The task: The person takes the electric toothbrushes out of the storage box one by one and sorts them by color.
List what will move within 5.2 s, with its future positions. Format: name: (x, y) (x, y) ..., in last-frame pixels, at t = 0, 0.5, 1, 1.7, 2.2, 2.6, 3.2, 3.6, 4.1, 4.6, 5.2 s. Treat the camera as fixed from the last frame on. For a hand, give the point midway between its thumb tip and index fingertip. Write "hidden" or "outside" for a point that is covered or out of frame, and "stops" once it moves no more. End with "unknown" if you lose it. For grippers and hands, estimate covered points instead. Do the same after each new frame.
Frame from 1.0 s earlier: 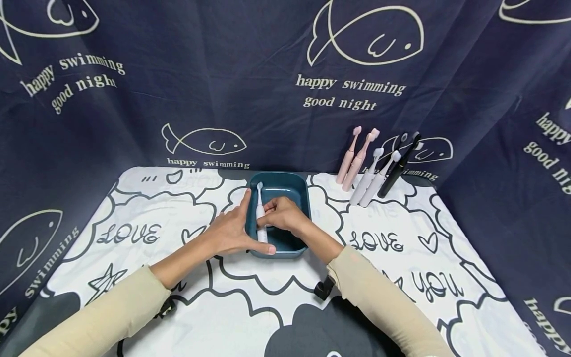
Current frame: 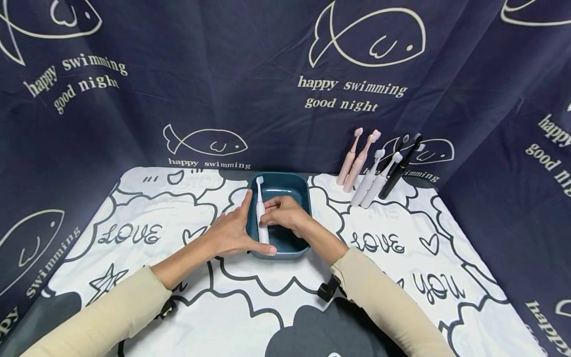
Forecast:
white electric toothbrush: (261, 214) (267, 209) (277, 201) (298, 192) (308, 190) (315, 187) (327, 181) (342, 182) (369, 185) (383, 192) (384, 196)
right hand: (266, 217) (271, 212) (283, 202) (305, 193) (315, 192) (323, 191) (334, 187) (348, 189) (374, 191) (390, 199) (390, 200)

